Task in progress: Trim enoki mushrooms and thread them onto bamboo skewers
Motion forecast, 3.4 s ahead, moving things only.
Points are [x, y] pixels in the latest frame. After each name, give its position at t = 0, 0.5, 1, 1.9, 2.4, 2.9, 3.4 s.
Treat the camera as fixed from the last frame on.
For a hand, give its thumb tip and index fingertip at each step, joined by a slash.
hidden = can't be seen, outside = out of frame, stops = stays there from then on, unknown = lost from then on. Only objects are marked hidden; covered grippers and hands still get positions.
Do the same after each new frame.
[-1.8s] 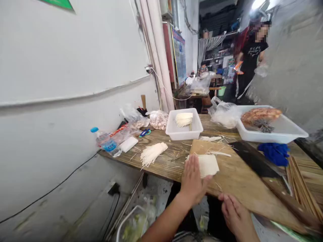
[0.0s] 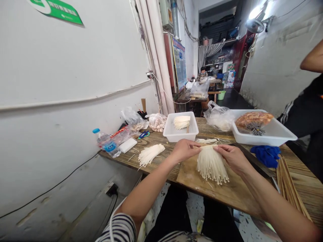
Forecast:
enoki mushroom bunch: [211, 163] [211, 162] [210, 161] [211, 161] [201, 135] [191, 136] [178, 118]
bamboo skewer: [207, 147] [208, 144] [207, 144] [208, 144] [199, 153] [201, 151] [191, 123]
left hand: [201, 150]/[200, 147] [201, 147]/[201, 146] [200, 148]/[200, 148] [202, 148]/[202, 145] [196, 146]/[197, 140] [201, 155]/[197, 144] [168, 158]/[168, 149]
right hand: [214, 147]/[211, 148] [214, 146]/[212, 146] [212, 146]/[212, 146] [212, 144]/[211, 146] [203, 151]/[200, 146] [206, 163]/[202, 159] [193, 126]/[193, 125]

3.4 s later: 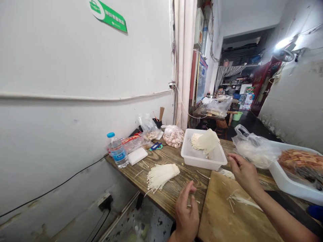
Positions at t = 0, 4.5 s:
enoki mushroom bunch: [162, 175] [236, 229]
left hand: [192, 197]/[194, 184] [228, 200]/[229, 192]

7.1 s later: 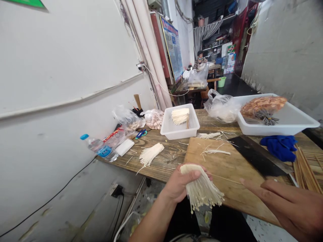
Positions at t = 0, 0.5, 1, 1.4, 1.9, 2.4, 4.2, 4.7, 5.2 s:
enoki mushroom bunch: [202, 186] [200, 185] [197, 183] [197, 182] [204, 187] [207, 190] [207, 185] [210, 182] [215, 188]
bamboo skewer: [230, 180] [236, 174] [242, 168] [237, 181] [226, 180] [226, 186] [226, 180] [229, 176] [234, 183]
left hand: [201, 174]/[204, 171] [199, 170]/[201, 167] [196, 168]/[199, 165] [196, 168]/[199, 165] [204, 175]/[206, 172] [203, 180]/[207, 178] [218, 181]/[219, 177] [212, 175]/[214, 170] [220, 184]/[221, 178]

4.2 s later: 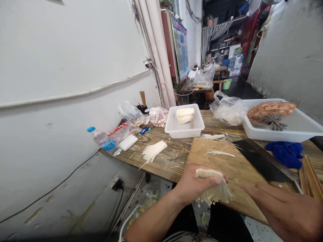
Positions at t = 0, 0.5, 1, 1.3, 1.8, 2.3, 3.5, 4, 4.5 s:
enoki mushroom bunch: [214, 184] [216, 182] [222, 188] [223, 190] [225, 183] [228, 190] [232, 193] [236, 203] [234, 202]
bamboo skewer: [232, 181] [236, 177] [241, 184] [239, 184] [242, 177] [246, 184] [254, 186] hidden hidden
left hand: [226, 181]/[225, 177] [220, 175]/[221, 170] [227, 184]/[228, 178] [231, 187]/[231, 181] [225, 178]/[224, 170] [228, 184]/[230, 180] [232, 182]/[233, 175] [235, 189]/[236, 187] [234, 185]/[233, 174]
right hand: [263, 200]/[235, 183] [256, 190]/[240, 179] [264, 196]/[245, 187] [259, 196]/[239, 185] [256, 189]/[241, 181] [262, 193]/[247, 187] [272, 197]/[259, 187] unknown

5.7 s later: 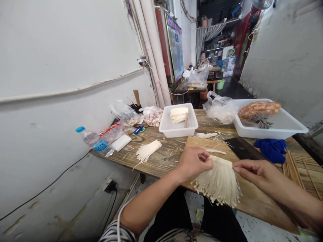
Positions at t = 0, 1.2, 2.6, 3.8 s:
enoki mushroom bunch: [219, 180] [216, 180] [272, 172] [199, 164]
bamboo skewer: [235, 169] [270, 183] [301, 153] [217, 200]
left hand: [210, 163]/[210, 161] [215, 161]/[217, 159] [222, 147]/[222, 150] [220, 180]/[214, 160]
right hand: [233, 170]/[229, 174] [216, 159]/[213, 160] [296, 160]/[293, 156] [216, 212]/[217, 226]

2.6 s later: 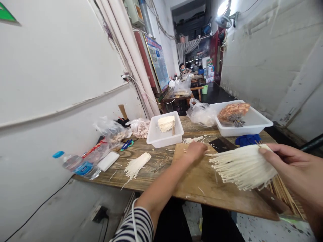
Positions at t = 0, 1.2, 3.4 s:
enoki mushroom bunch: [243, 166] [187, 170] [169, 148]
bamboo skewer: [260, 146] [207, 204] [185, 164]
left hand: [207, 150]/[207, 152] [207, 183]/[200, 163] [158, 161]/[159, 154]
right hand: [257, 152]/[257, 149] [207, 217]/[210, 232] [195, 179]/[189, 173]

